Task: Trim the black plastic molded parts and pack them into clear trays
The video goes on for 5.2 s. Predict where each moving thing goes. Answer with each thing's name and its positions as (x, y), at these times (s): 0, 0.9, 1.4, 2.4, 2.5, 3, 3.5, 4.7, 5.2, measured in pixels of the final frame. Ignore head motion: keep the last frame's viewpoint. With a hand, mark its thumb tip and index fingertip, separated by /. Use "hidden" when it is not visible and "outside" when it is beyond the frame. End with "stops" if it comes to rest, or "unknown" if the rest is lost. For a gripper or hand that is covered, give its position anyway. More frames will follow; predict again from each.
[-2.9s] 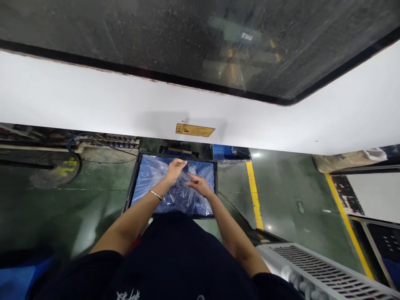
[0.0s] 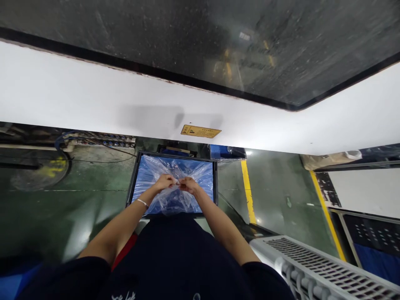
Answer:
clear plastic crate liner: (174, 185) (177, 185) (185, 189) (212, 187) (205, 189) (175, 184) (185, 179) (219, 211) hidden
left hand: (174, 182)/(175, 184) (178, 178)/(179, 180) (180, 179)/(183, 173) (182, 207)/(185, 185) (182, 207)/(186, 185) (168, 204)/(168, 192) (168, 204)/(168, 193) unknown
right hand: (176, 180)/(179, 182) (182, 183)/(182, 184) (191, 208)/(188, 211) (227, 239)/(223, 242) (227, 226)/(222, 227) (176, 201)/(183, 184) (175, 201)/(182, 180) outside outside

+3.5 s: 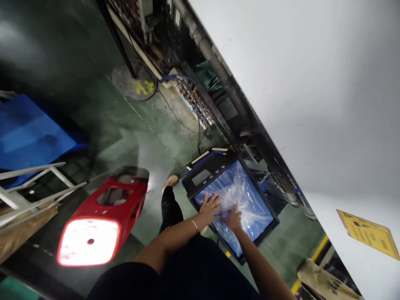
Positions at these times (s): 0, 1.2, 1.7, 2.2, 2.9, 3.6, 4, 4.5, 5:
clear plastic crate liner: (236, 204) (268, 284) hidden hidden hidden hidden hidden hidden hidden
right hand: (219, 217)/(237, 206) outside outside outside outside unknown

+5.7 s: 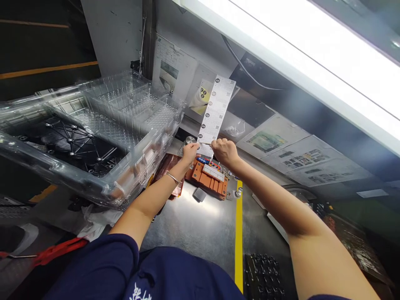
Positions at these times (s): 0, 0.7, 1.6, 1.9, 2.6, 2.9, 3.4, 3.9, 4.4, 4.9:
slim metal knife: (209, 144) (220, 148) (175, 202) (164, 206) (139, 213) (139, 213) hidden hidden hidden hidden
long white label strip: (215, 114) (215, 115) (213, 102) (213, 102) (213, 102) (213, 102) (213, 102) hidden hidden hidden
small white label: hidden hidden (169, 241) (164, 245) (173, 226) (171, 222) (152, 272) hidden hidden hidden
small piece of clear tape: hidden hidden hidden hidden (241, 125) (243, 124) (144, 260) hidden hidden hidden
left hand: (199, 144)/(200, 145) (198, 144)/(200, 144) (165, 231)/(165, 234) (160, 238)/(158, 241) (172, 219)/(171, 221) (170, 216)/(169, 215) (147, 255)/(144, 251) unknown
right hand: (215, 146)/(216, 148) (226, 150)/(227, 153) (175, 211)/(174, 214) unknown

